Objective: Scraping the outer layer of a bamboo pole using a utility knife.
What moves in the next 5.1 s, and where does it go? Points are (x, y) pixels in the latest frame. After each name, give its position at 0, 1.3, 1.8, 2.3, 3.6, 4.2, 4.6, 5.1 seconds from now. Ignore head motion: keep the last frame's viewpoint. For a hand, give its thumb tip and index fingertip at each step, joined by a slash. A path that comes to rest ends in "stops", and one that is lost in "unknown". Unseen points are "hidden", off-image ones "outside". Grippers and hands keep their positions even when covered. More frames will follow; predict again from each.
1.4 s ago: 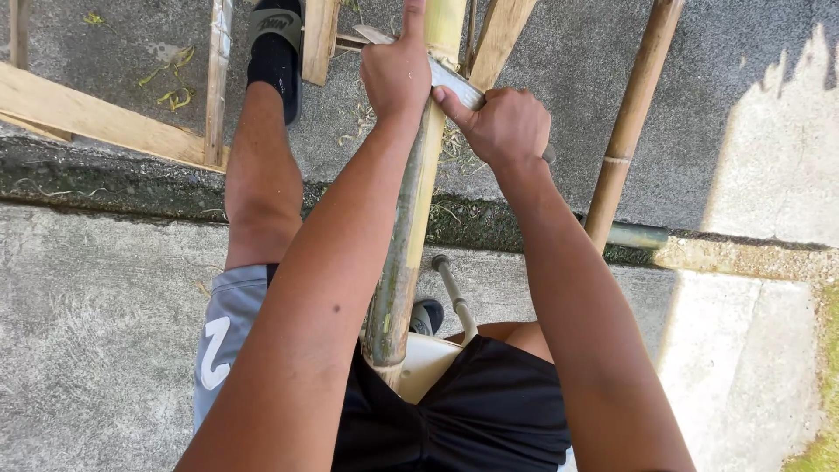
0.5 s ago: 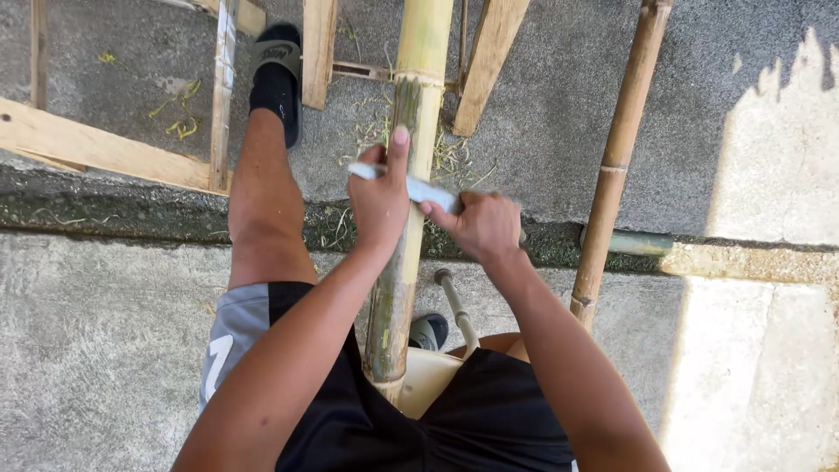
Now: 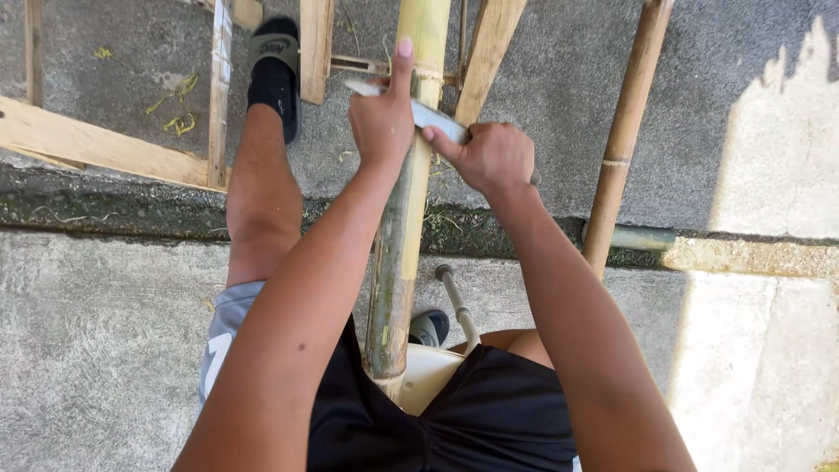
knife with dark handle: (443, 127) (477, 271) (444, 149) (448, 105) (455, 197) (407, 302) (419, 301) (418, 293)
thick green-yellow bamboo pole: (412, 160) (416, 164) (425, 164) (429, 158) (433, 154) (438, 149) stops
left hand: (409, 50)/(404, 102) (432, 274)/(390, 229) (435, 276)/(397, 232) (433, 271)/(399, 228) (408, 257)/(403, 234) (350, 281)/(362, 246) (324, 261)/(327, 245) (369, 251)/(378, 243)
right hand: (424, 133)/(474, 156) (456, 260)/(466, 281) (435, 164)/(470, 186) (439, 121)/(481, 139) (452, 203)/(453, 242) (405, 312)/(452, 314) (396, 311)/(448, 313) (400, 307)/(453, 307)

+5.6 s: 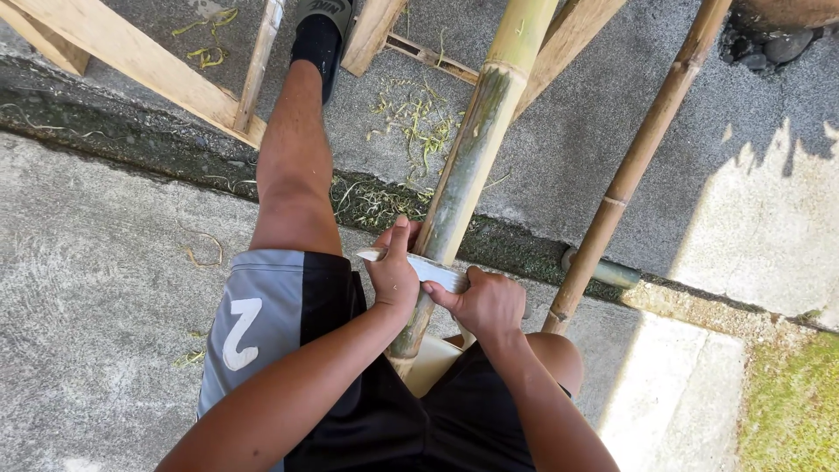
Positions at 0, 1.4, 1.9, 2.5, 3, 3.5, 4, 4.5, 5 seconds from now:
knife with dark handle: (446, 277) (485, 154) (497, 121) (502, 119) (492, 103) (448, 286) (456, 273) (473, 227) (513, 100)
left hand: (401, 220)/(419, 228) (447, 80)/(458, 123) (453, 42)/(464, 97) (446, 15)/(468, 62) (445, 22)/(466, 78) (428, 291)/(419, 269) (422, 214)/(432, 240) (441, 163)/(437, 210) (491, 11)/(486, 83)
right hand: (423, 290)/(473, 294) (466, 169)/(521, 195) (475, 134)/(528, 157) (475, 114)/(534, 136) (471, 116)/(523, 147) (434, 294)/(471, 305) (437, 287)/(482, 295) (450, 241)/(493, 251) (489, 105)/(537, 141)

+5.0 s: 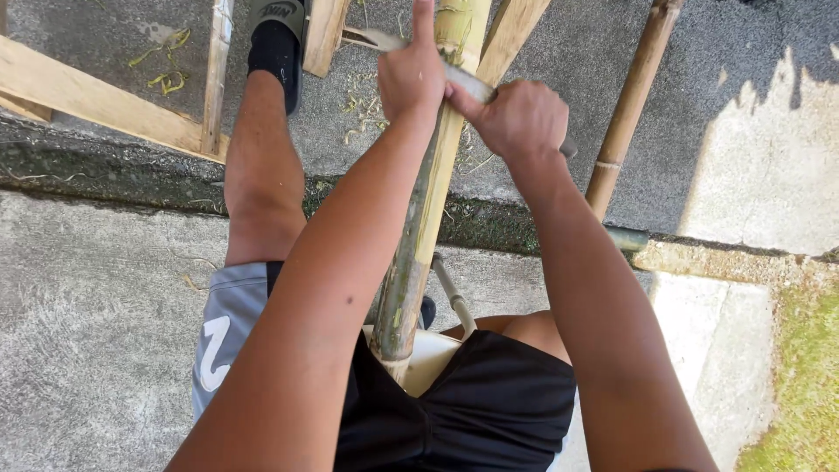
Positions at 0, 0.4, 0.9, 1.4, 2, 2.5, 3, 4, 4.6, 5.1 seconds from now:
knife with dark handle: (469, 87) (454, 120) (433, 274) (434, 255) (451, 193) (445, 211) (448, 219) (449, 236) (451, 202) (454, 213)
left hand: outside/(441, 71) (433, 44)/(428, 99) (395, 219)/(401, 225) (392, 197)/(401, 208) (418, 122)/(415, 168) (397, 143)/(406, 188) (404, 157)/(413, 197) (412, 180)/(411, 223) (424, 138)/(420, 182) (419, 151)/(416, 195)
right hand: (442, 97)/(504, 126) (440, 129)/(478, 161) (411, 287)/(459, 291) (414, 270)/(465, 274) (430, 202)/(477, 224) (424, 222)/(475, 237) (428, 233)/(479, 245) (431, 248)/(475, 261) (430, 212)/(478, 229) (434, 226)/(482, 239)

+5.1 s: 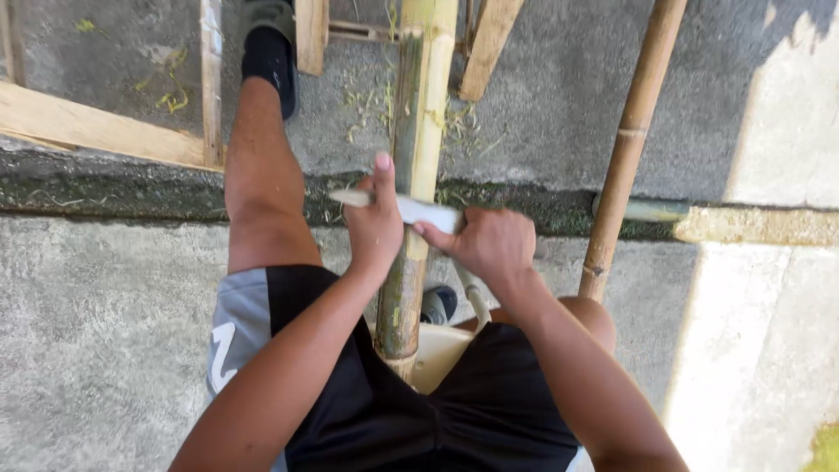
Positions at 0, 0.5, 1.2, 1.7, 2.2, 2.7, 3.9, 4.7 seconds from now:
knife with dark handle: (437, 218) (441, 213) (441, 200) (442, 199) (443, 195) (440, 223) (450, 168) (446, 157)
left hand: (386, 162)/(397, 204) (384, 149)/(399, 194) (388, 140)/(396, 185) (387, 138)/(398, 188) (396, 121)/(404, 161) (392, 161)/(402, 200) (400, 104)/(413, 157) (396, 94)/(411, 143)
right hand: (417, 233)/(473, 239) (419, 230)/(476, 238) (419, 213)/(480, 220) (418, 212)/(475, 221) (420, 194)/(480, 204) (420, 230)/(473, 238) (429, 177)/(488, 201) (422, 169)/(483, 185)

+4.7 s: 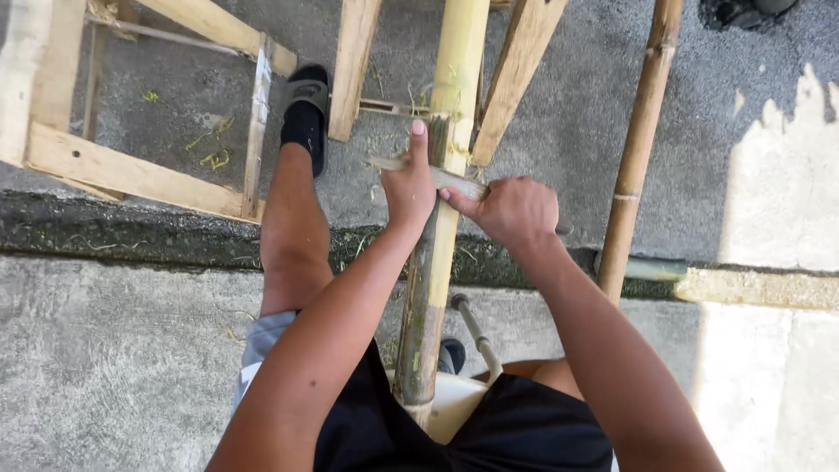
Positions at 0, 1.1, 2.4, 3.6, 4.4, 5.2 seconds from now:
knife with dark handle: (463, 186) (463, 200) (468, 187) (476, 127) (519, 162) (501, 308)
thick green-yellow bamboo pole: (442, 184) (442, 184) (442, 184) (442, 184) (455, 198) (441, 212)
left hand: (421, 130)/(430, 174) (427, 144)/(418, 189) (425, 116)/(432, 163) (432, 60)/(440, 121) (486, 136)/(413, 109) (444, 327)/(417, 308)
right hand: (441, 196)/(495, 213) (442, 208)/(489, 229) (448, 195)/(497, 211) (451, 147)/(502, 174) (521, 155)/(510, 209) (483, 306)/(492, 324)

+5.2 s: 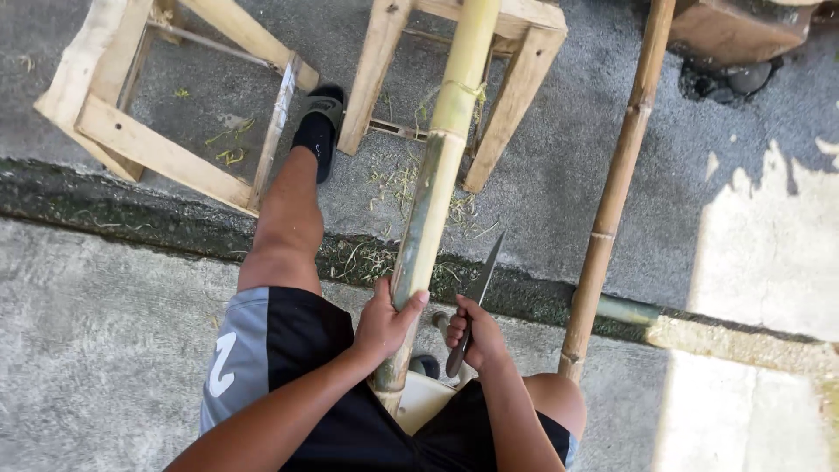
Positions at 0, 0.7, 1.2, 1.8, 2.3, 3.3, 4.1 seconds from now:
knife with dark handle: (475, 302) (396, 305) (400, 300) (404, 283) (420, 210) (410, 146) (410, 307)
left hand: (423, 297)/(399, 284) (364, 254)/(384, 274) (353, 248)/(382, 272) (353, 230)/(386, 261) (368, 156)/(404, 196) (383, 81)/(405, 134) (375, 254)/(384, 280)
right hand: (459, 298)/(465, 315) (392, 318)/(428, 335) (377, 309)/(430, 322) (374, 294)/(430, 307) (393, 218)/(446, 237) (399, 155)/(442, 189) (390, 317)/(439, 327)

